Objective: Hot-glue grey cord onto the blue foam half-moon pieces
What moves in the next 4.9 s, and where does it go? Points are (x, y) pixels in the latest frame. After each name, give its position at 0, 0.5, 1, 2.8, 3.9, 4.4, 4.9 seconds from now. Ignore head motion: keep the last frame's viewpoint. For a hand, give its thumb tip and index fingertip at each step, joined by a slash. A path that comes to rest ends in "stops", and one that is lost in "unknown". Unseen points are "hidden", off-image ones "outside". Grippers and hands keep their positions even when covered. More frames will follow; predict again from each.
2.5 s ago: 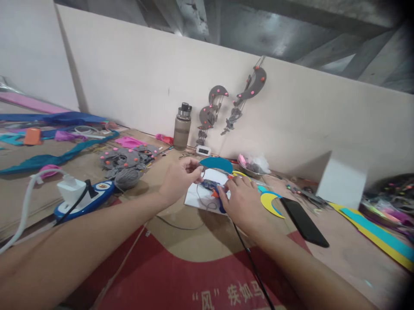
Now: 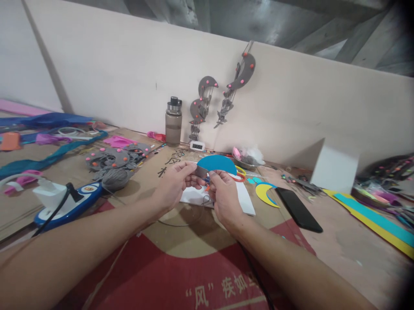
blue foam half-moon: (215, 164) (215, 164) (216, 166) (208, 168) (198, 160) (223, 140) (202, 166)
grey cord piece: (185, 226) (185, 226) (184, 226) (203, 202) (203, 200) (214, 201) hidden
right hand: (210, 171)/(211, 176) (209, 172)/(210, 177) (209, 172)/(208, 177) (204, 176)/(202, 179) (204, 175)/(201, 177) (223, 161)/(223, 165) (208, 182)/(207, 186)

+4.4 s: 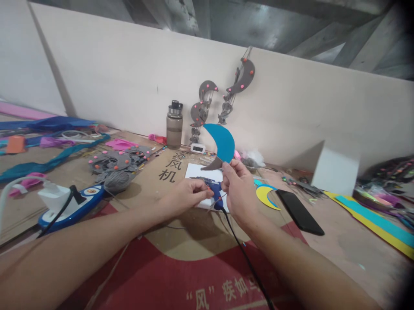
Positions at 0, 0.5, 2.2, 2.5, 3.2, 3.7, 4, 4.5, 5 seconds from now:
blue foam half-moon: (223, 143) (202, 168) (214, 159) (209, 161) (202, 163) (184, 151) (175, 145) (173, 141) (176, 145)
blue hot glue gun: (213, 187) (213, 187) (213, 187) (213, 187) (213, 187) (213, 187) (213, 187) (207, 185) (218, 162)
grey cord piece: (214, 203) hidden (214, 207) (180, 229) (186, 228) (180, 226) (171, 226) stops
left hand: (213, 193)/(203, 203) (211, 227)/(204, 231) (209, 212)/(212, 213) (200, 173)/(201, 172) (207, 179)/(205, 181) (190, 163)/(188, 166) (182, 155)/(178, 158) (180, 153)/(180, 155) (183, 160)/(181, 161)
right hand: (223, 164)/(223, 168) (209, 184)/(208, 188) (214, 179)/(212, 181) (213, 176)/(210, 179) (209, 179)/(208, 182) (202, 187)/(195, 191) (186, 205)/(183, 207) (213, 196)/(219, 193) (214, 183)/(213, 173)

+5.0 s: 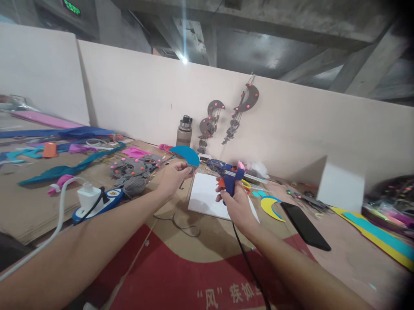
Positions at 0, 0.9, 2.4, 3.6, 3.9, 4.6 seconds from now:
blue foam half-moon: (189, 155) (195, 160) (193, 160) (193, 159) (192, 159) (197, 161)
blue hot glue gun: (226, 172) (217, 181) (218, 181) (218, 181) (219, 181) (217, 187)
left hand: (194, 169)/(192, 170) (199, 176)/(198, 176) (198, 173)/(196, 175) (197, 172)/(196, 173) (197, 172)/(195, 173) (200, 174)/(198, 175)
right hand: (222, 191)/(221, 182) (213, 194)/(212, 190) (214, 193)/(214, 188) (214, 194)/(214, 189) (215, 193)/(215, 188) (221, 193)/(222, 195)

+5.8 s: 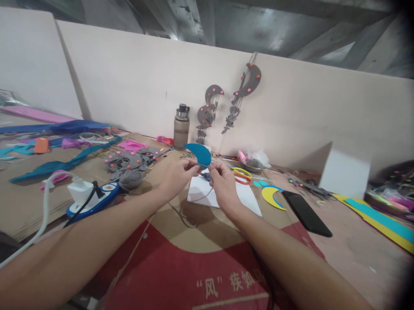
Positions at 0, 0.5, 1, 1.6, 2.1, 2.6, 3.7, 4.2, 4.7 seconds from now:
blue foam half-moon: (201, 154) (200, 153) (201, 152) (200, 152) (200, 154) (202, 157) (215, 163) (200, 150) (193, 150)
blue hot glue gun: (208, 177) (208, 177) (208, 177) (208, 177) (208, 177) (208, 177) (208, 177) (208, 177) (216, 180)
grey cord piece: (184, 217) (183, 217) (183, 217) (183, 216) (183, 216) (184, 216) (184, 216) (186, 222) (188, 208)
left hand: (202, 167)/(203, 169) (202, 166)/(201, 169) (202, 165)/(201, 169) (199, 164)/(201, 164) (205, 168)/(201, 169) (206, 177)/(202, 170) (208, 172)/(206, 171) (191, 157)/(190, 160) (186, 156)/(185, 159)

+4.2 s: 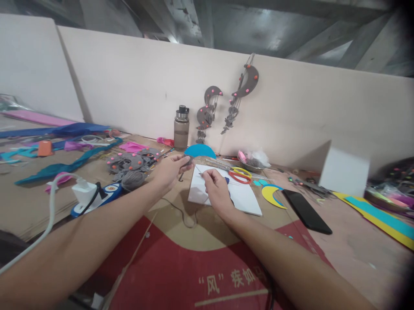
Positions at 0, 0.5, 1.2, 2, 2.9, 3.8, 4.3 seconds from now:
blue foam half-moon: (200, 151) (193, 150) (196, 155) (200, 159) (199, 159) (197, 158) (196, 156)
blue hot glue gun: (224, 180) (216, 179) (230, 161) (211, 170) stops
grey cord piece: (187, 221) (189, 208) (195, 208) stops
left hand: (192, 158)/(190, 160) (186, 156)/(185, 159) (189, 160)/(188, 163) (195, 165)/(193, 169) (194, 166)/(192, 170) (192, 164)/(191, 167) (191, 162)/(190, 164)
right hand: (206, 173)/(202, 178) (216, 185)/(228, 188) (224, 174)/(223, 170) (208, 181)/(208, 177) stops

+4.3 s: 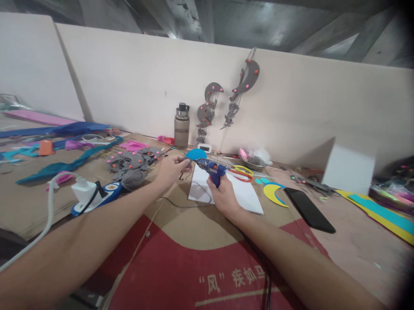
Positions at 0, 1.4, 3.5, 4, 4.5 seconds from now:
right hand: (210, 179)/(210, 175) (209, 180)/(210, 176) (217, 178)/(219, 177) unknown

